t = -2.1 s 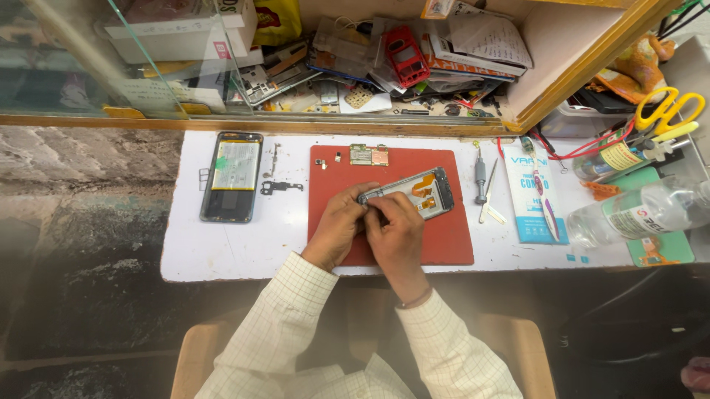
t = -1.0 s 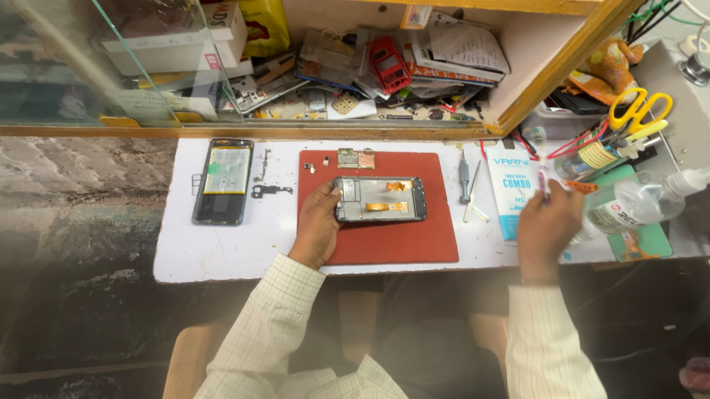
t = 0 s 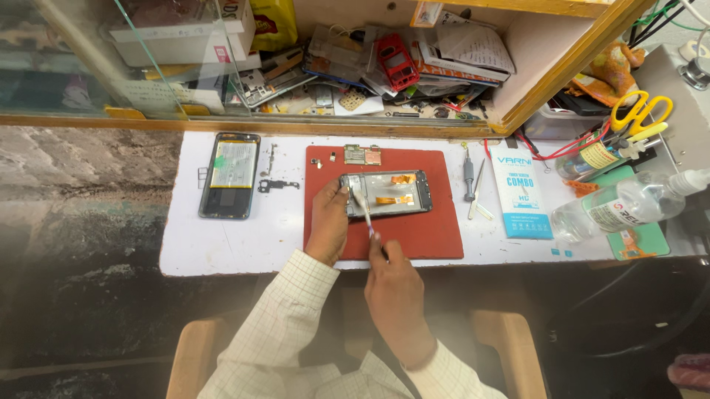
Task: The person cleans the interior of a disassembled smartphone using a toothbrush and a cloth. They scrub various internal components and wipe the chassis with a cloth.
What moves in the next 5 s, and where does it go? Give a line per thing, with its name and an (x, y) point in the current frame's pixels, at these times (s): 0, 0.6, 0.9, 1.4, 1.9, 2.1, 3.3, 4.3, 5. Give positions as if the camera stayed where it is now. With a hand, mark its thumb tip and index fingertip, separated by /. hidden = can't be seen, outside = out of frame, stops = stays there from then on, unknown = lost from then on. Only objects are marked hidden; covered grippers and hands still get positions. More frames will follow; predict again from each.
phone chassis with orange flex cables: (386, 193) (388, 192) (389, 191) (387, 188) (384, 177) (378, 171) (386, 171) stops
white and purple toothbrush: (369, 225) (371, 208) (380, 209) (372, 219) (500, 233) (499, 239) (472, 200) stops
clear spray bottle: (621, 208) (621, 208) (621, 208) (621, 208) (621, 208) (621, 208) (621, 208) (615, 200) (431, 174)
left hand: (346, 184)/(359, 179) (347, 187)/(358, 180) (348, 186)/(360, 179) (346, 184)/(359, 176) (348, 154)/(356, 150) (357, 131)/(365, 134) (394, 146)/(388, 124) (396, 152)/(387, 122) (396, 153)/(387, 124)
right hand: (376, 258)/(377, 227) (373, 240)/(371, 212) (380, 243)/(377, 215) (374, 241)/(367, 218) (482, 252)/(491, 226) (480, 250)/(485, 230) (561, 187)/(610, 184) (673, 178)/outside (420, 162)/(408, 132)

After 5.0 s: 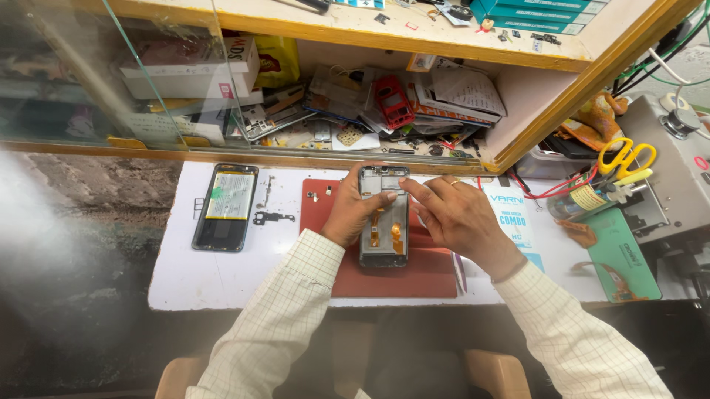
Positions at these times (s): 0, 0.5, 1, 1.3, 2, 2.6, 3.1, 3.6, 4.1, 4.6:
white and purple toothbrush: (457, 264) (457, 264) (457, 264) (457, 264) (457, 264) (468, 213) (449, 192) (441, 193) (419, 202) (428, 201)
clear spray bottle: (427, 219) (429, 220) (565, 228) (615, 247) (608, 241) stops
left hand: (394, 196)/(386, 168) (395, 198)/(387, 172) (395, 197)/(387, 173) (394, 196)/(390, 165) (369, 171)/(396, 165) (360, 167)/(401, 171) (360, 167)/(403, 179) (353, 167)/(400, 171) (349, 165)/(402, 171) (343, 166)/(397, 173)
right hand: (416, 207)/(405, 179) (419, 208)/(408, 178) (607, 207)/(640, 182) (675, 226)/outside (514, 249)/(521, 238) (468, 226)/(465, 208) (452, 202)/(439, 184) (445, 205)/(431, 187) (442, 217)/(421, 198) (440, 210)/(421, 191)

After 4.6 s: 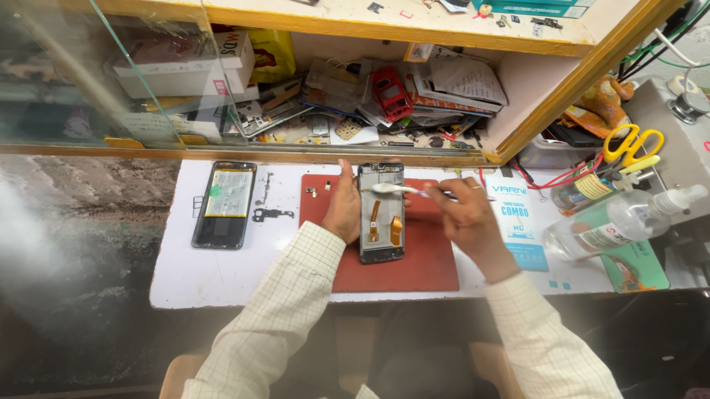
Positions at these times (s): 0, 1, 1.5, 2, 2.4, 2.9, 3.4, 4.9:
white and purple toothbrush: (425, 194) (429, 184) (450, 187) (454, 195) (463, 215) (449, 223) (455, 209) (406, 210)
left hand: (340, 160)/(396, 166) (351, 161)/(398, 171) (350, 160)/(398, 171) (370, 168)/(400, 176) (394, 198)/(393, 185) (395, 198)/(395, 186) (393, 201)/(393, 184) (342, 162)/(375, 159)
right hand: (440, 203)/(420, 184) (452, 199)/(437, 183) (457, 196)/(442, 181) (461, 207)/(455, 192) (464, 229)/(460, 212) (457, 232)/(454, 215) (462, 222)/(451, 204) (403, 233)/(400, 208)

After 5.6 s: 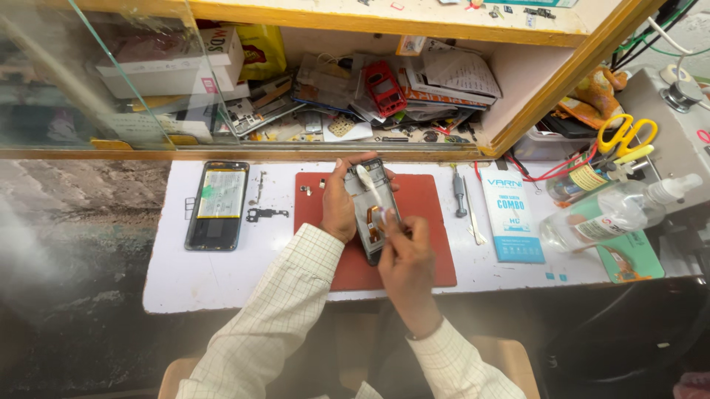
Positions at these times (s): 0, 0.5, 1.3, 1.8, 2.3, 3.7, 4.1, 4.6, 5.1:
white and purple toothbrush: (382, 211) (381, 208) (382, 232) (381, 236) (381, 231) (502, 209) (486, 197) (484, 209) (484, 209)
metal tweezers: (469, 207) (469, 207) (469, 207) (469, 207) (469, 207) (469, 207) (469, 207) (469, 191) (446, 197)
left hand: (339, 161)/(373, 157) (336, 160)/(374, 157) (314, 162)/(374, 158) (312, 164)/(372, 157) (313, 162)/(373, 157) (375, 183)/(381, 161) stops
right hand: (401, 231)/(396, 200) (390, 234)/(386, 207) (390, 260)/(385, 233) (393, 254)/(388, 227) (392, 247)/(387, 222) (488, 224)/(488, 213) (468, 214)/(474, 213) (473, 209)/(483, 195) (451, 211)/(440, 181)

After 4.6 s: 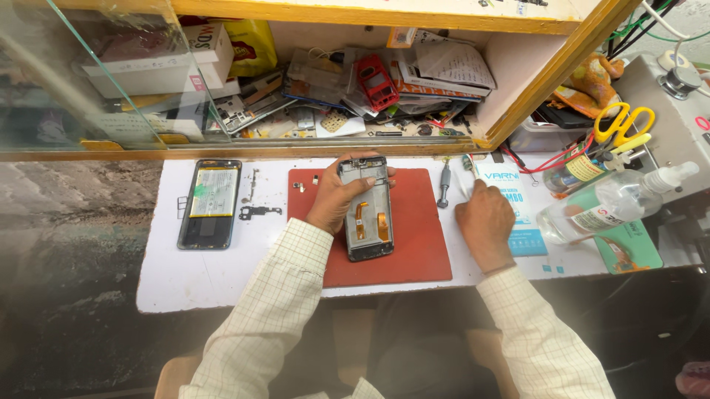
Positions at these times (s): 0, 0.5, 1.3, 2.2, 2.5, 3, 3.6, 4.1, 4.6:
metal tweezers: (460, 186) (431, 192) (413, 181) (394, 182) (395, 183) stops
right hand: (469, 204)/(479, 190) (445, 206)/(434, 176) (413, 179)/(404, 168) (387, 181)/(386, 171) stops

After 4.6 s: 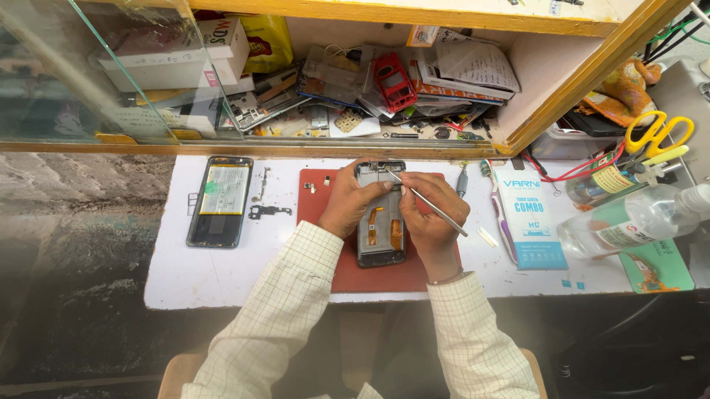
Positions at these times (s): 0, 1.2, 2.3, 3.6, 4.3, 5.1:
metal tweezers: (428, 203) (430, 202) (430, 195) (426, 192) (449, 202) (498, 231)
right hand: (407, 187)/(406, 178) (409, 188)/(408, 179) (404, 184)/(403, 176) (398, 185)/(398, 177) (425, 190)/(427, 180) (480, 227)/(475, 223)

